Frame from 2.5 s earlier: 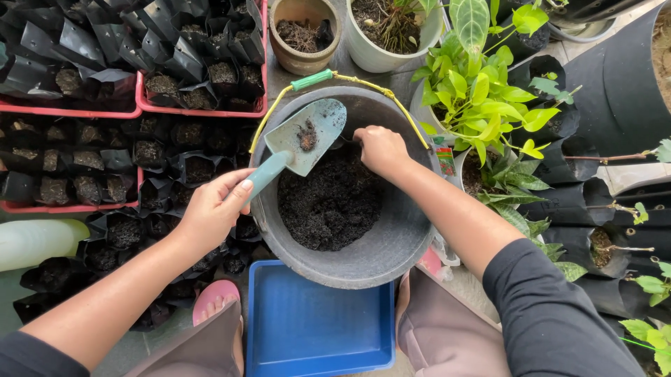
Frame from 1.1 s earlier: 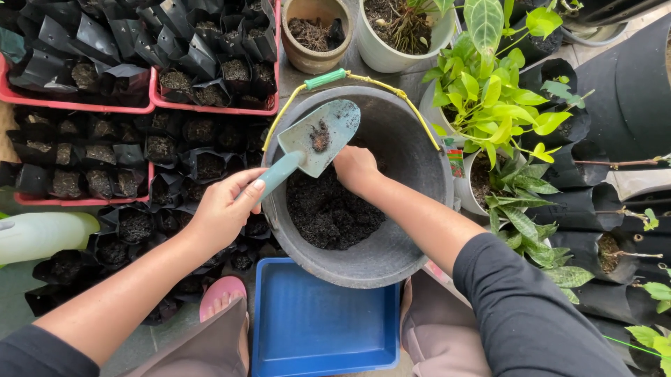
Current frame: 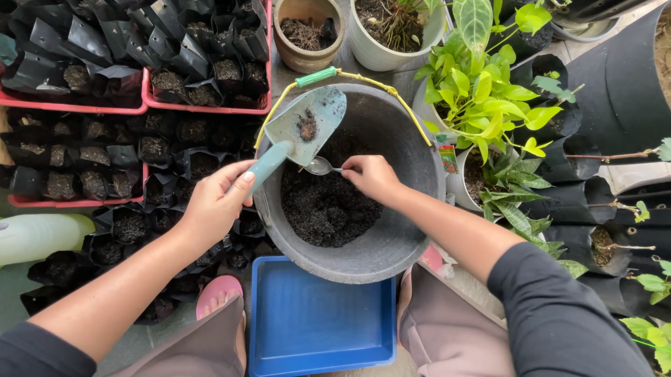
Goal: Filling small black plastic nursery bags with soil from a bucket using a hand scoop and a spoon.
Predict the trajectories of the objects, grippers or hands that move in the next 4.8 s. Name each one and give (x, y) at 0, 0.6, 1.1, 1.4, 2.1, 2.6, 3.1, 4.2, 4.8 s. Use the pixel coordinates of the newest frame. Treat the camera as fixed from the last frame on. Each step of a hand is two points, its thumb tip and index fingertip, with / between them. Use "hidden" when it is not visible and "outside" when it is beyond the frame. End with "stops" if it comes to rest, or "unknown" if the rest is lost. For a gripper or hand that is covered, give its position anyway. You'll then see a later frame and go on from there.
light blue hand scoop: (296, 136) (324, 167) (304, 145) (308, 149) (309, 154) stops
metal spoon: (327, 168) (363, 154) (390, 150) (364, 154) (369, 150) (373, 147) hidden hidden hidden
left hand: (249, 176)/(258, 165) (285, 201)/(281, 188) (271, 183)/(270, 178) (273, 186)/(270, 180) stops
right hand: (344, 175)/(343, 170) (399, 161)/(390, 155) (424, 158)/(418, 157) (386, 159)/(383, 161) (380, 160)/(381, 163) (393, 144)/(397, 149) (378, 141)/(384, 145) (382, 149)/(383, 151) (387, 146)/(388, 148)

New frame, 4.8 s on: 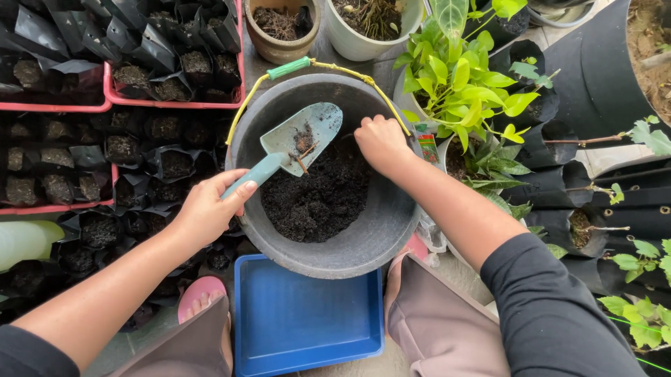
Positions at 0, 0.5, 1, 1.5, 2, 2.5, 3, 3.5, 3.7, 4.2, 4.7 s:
metal spoon: hidden hidden (356, 154) hidden hidden hidden hidden (362, 211) (360, 201) (332, 128) (372, 167)
right hand: (368, 134)/(370, 136) (376, 133)/(380, 137) (373, 138)/(376, 143) (368, 149)/(370, 153) (373, 141)/(375, 148) (373, 154)/(376, 159) (372, 164)/(374, 167) (380, 188)/(375, 197) (385, 181)/(375, 189) (368, 120)/(349, 122) (407, 151)/(397, 152)

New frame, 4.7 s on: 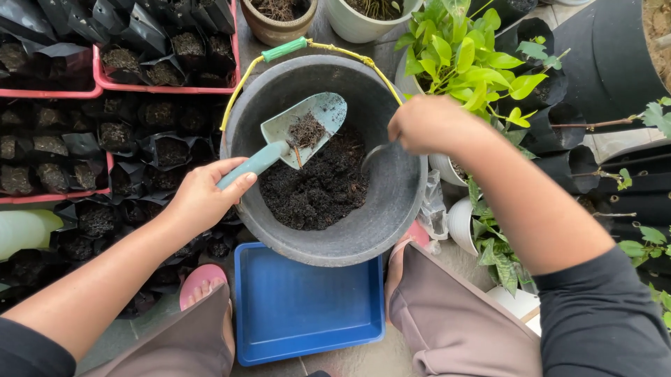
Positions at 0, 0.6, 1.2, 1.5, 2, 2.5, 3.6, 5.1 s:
metal spoon: (373, 153) (373, 183) (364, 184) (363, 189) (353, 199) (345, 116) (400, 176) hidden
right hand: (409, 135)/(399, 137) (386, 157)/(387, 161) (376, 161)/(379, 165) (376, 167)/(377, 171) (374, 180)/(367, 186) (386, 114)/(372, 117) (435, 187)/(422, 178) (374, 159)/(377, 166)

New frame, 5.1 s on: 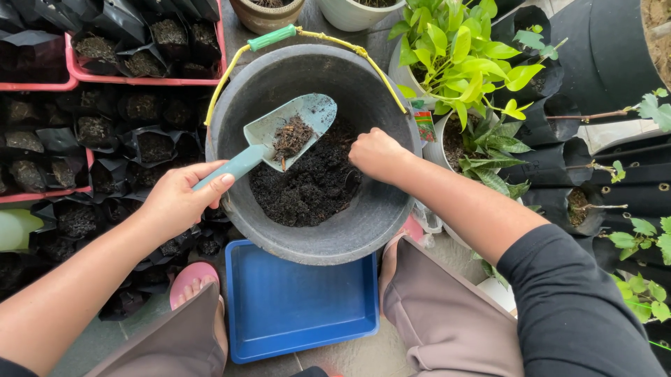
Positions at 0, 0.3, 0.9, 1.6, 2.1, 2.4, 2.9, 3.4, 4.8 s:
light blue hand scoop: (276, 141) (275, 141) (274, 140) (276, 137) (271, 123) (275, 126) stops
metal spoon: hidden (354, 178) (337, 208) (323, 100) (356, 131) (350, 144) (341, 165) (331, 185) (339, 208)
right hand: (364, 154)/(367, 161) (367, 157)/(369, 164) (357, 190)/(351, 194) (366, 96)/(351, 98) (384, 127)/(383, 133) (344, 121)/(344, 121) (358, 138)/(361, 145) (364, 179)/(348, 179) (362, 187)/(360, 193)

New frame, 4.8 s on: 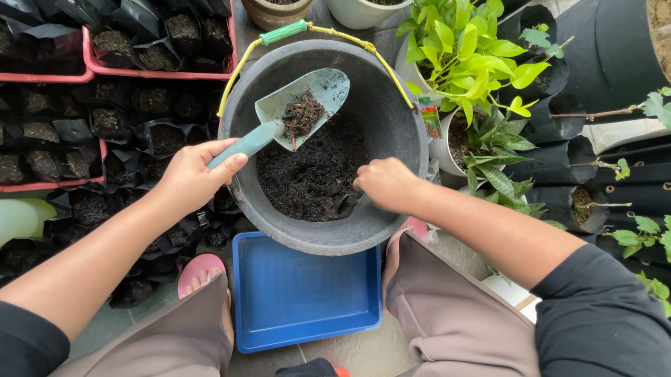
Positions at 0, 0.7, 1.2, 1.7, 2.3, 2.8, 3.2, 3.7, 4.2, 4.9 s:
metal spoon: (346, 200) (357, 191) (348, 183) (338, 202) (335, 204) (335, 206) (341, 193) (356, 84) (380, 78) (343, 190)
right hand: (369, 180)/(367, 186) (378, 173)/(382, 179) (376, 173)/(370, 176) (365, 184)/(355, 188) (361, 188)/(348, 193) (357, 192)/(348, 195) (368, 181)/(361, 185) (396, 92)/(390, 89) (415, 83)/(414, 82) (360, 186)/(364, 187)

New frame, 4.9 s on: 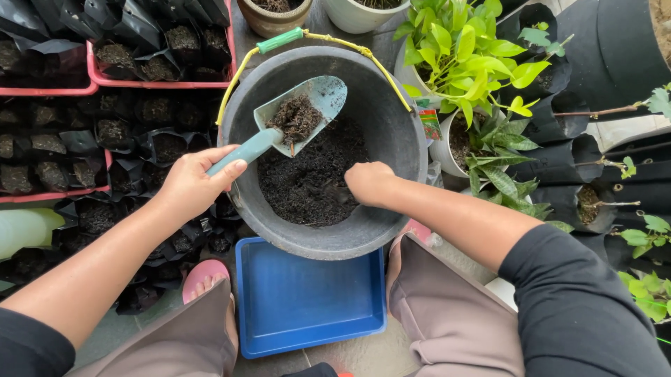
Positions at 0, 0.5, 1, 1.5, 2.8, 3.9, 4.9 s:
metal spoon: (344, 194) (328, 143) hidden hidden hidden hidden hidden
right hand: (361, 189)/(365, 190) (355, 139)/(350, 140) (356, 176)/(360, 183) (343, 149)/(333, 144) (281, 152)/(290, 138) (311, 147)/(309, 144) (296, 126)/(294, 120)

